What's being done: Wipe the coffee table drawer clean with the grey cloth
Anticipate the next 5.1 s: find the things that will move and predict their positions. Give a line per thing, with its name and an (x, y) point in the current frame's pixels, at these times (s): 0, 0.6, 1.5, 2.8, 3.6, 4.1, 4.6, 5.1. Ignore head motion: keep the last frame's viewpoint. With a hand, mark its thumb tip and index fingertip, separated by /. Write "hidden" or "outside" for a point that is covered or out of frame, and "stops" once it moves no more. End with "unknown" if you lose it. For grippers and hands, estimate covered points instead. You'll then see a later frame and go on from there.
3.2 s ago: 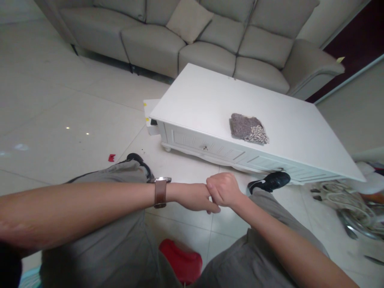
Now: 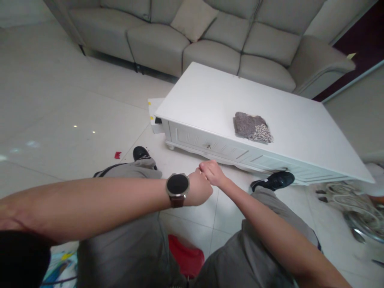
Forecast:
left hand: (204, 193)/(206, 194) (215, 163)/(210, 152) (218, 171)/(211, 168) (222, 171)/(219, 162) (222, 171)/(216, 172) (220, 173)/(217, 173) (220, 173)/(217, 173) (204, 136)/(217, 140)
right hand: (200, 163)/(203, 174) (254, 142)/(231, 134) (238, 151)/(216, 142) (245, 146)/(235, 162) (246, 150)/(221, 139) (245, 151)/(225, 138) (242, 150)/(220, 138) (219, 159)/(213, 148)

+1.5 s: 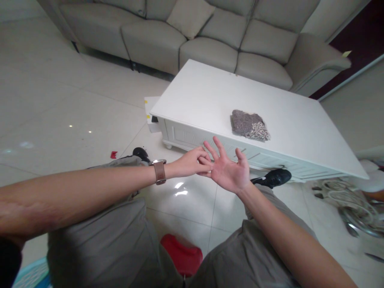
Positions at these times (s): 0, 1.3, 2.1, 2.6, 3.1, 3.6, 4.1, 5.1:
left hand: (214, 169)/(207, 166) (218, 169)/(215, 161) (218, 169)/(212, 170) (216, 171)/(213, 172) (216, 171)/(213, 172) (200, 134)/(213, 138) (197, 128)/(213, 132) (197, 129)/(213, 132)
right hand: (234, 149)/(211, 139) (241, 144)/(231, 160) (242, 148)/(216, 137) (240, 149)/(221, 136) (238, 148)/(216, 136) (215, 157)/(209, 146) (202, 172)/(196, 156) (202, 174)/(195, 158)

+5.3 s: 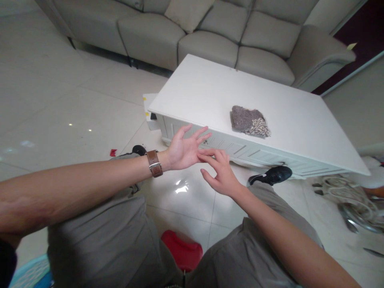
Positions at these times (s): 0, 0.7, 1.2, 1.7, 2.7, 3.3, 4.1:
white wooden drawer: (206, 142) (206, 142) (206, 142) (206, 142) (204, 141) (198, 142) (201, 150)
left hand: (195, 125)/(212, 127) (198, 130)/(214, 127) (199, 129)/(214, 127) (200, 143)/(205, 134) (169, 115)/(186, 103) (157, 125)/(168, 124) (161, 137)/(169, 136)
right hand: (201, 170)/(195, 156) (202, 169)/(196, 155) (202, 169)/(196, 158) (207, 164)/(203, 158) (208, 158)/(208, 147) (203, 156)/(202, 146) (198, 174)/(198, 162)

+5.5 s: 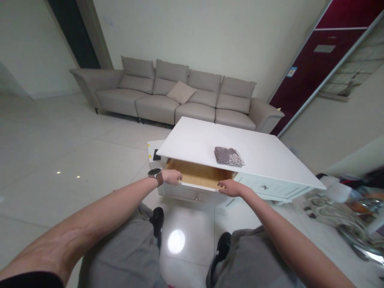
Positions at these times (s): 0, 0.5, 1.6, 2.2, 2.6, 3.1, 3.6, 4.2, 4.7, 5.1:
grey patterned cloth: (229, 157) (229, 157) (229, 157) (229, 157) (229, 157) (229, 157) (226, 155) (214, 162) (208, 168) (210, 169)
white wooden drawer: (199, 182) (199, 179) (197, 180) (197, 182) (196, 183) (194, 187) (192, 189) stops
left hand: (176, 183)/(181, 180) (181, 189)/(180, 186) (181, 193)/(179, 187) (180, 195)/(179, 190) (178, 199)/(177, 195) (178, 205)/(177, 197) (187, 188)/(187, 186) (201, 167)/(200, 154) (205, 160)/(206, 160) (204, 161)/(205, 161)
right hand: (221, 191)/(218, 185) (222, 195)/(222, 194) stops

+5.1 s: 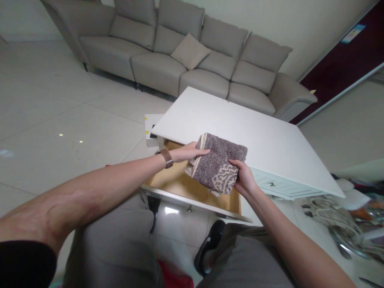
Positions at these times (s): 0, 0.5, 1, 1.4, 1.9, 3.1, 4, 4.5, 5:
grey patterned cloth: (217, 163) (217, 165) (218, 167) (216, 167) (214, 170) (212, 172) stops
left hand: (212, 152)/(212, 152) (209, 160)/(210, 151) (203, 157)/(203, 149) (203, 153)/(197, 156) (208, 155)/(207, 153) (211, 154)/(210, 157) (212, 155)/(211, 156) (211, 150)/(211, 151) (212, 158)/(208, 157)
right hand: (229, 161)/(226, 159) (227, 162)/(227, 159) (225, 161)/(226, 158) (224, 160)/(225, 158) (221, 161)/(221, 157) (218, 163)/(218, 159) stops

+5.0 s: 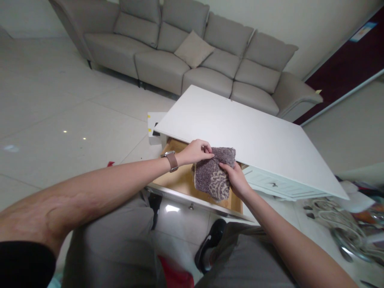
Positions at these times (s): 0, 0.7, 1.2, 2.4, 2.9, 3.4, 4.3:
grey patterned cloth: (214, 172) (214, 173) (214, 173) (211, 177) (209, 180) stops
left hand: (215, 156)/(211, 156) (216, 150)/(213, 152) (212, 164)/(215, 154) (213, 161)/(213, 158) (212, 163)/(212, 159) (211, 163)/(211, 162) (211, 160)/(212, 162)
right hand: (219, 163)/(219, 159) (219, 164)/(219, 159) (219, 164)/(219, 159) (218, 168)/(217, 164) (217, 171)/(215, 166) (217, 169)/(214, 165) (218, 167)/(215, 164)

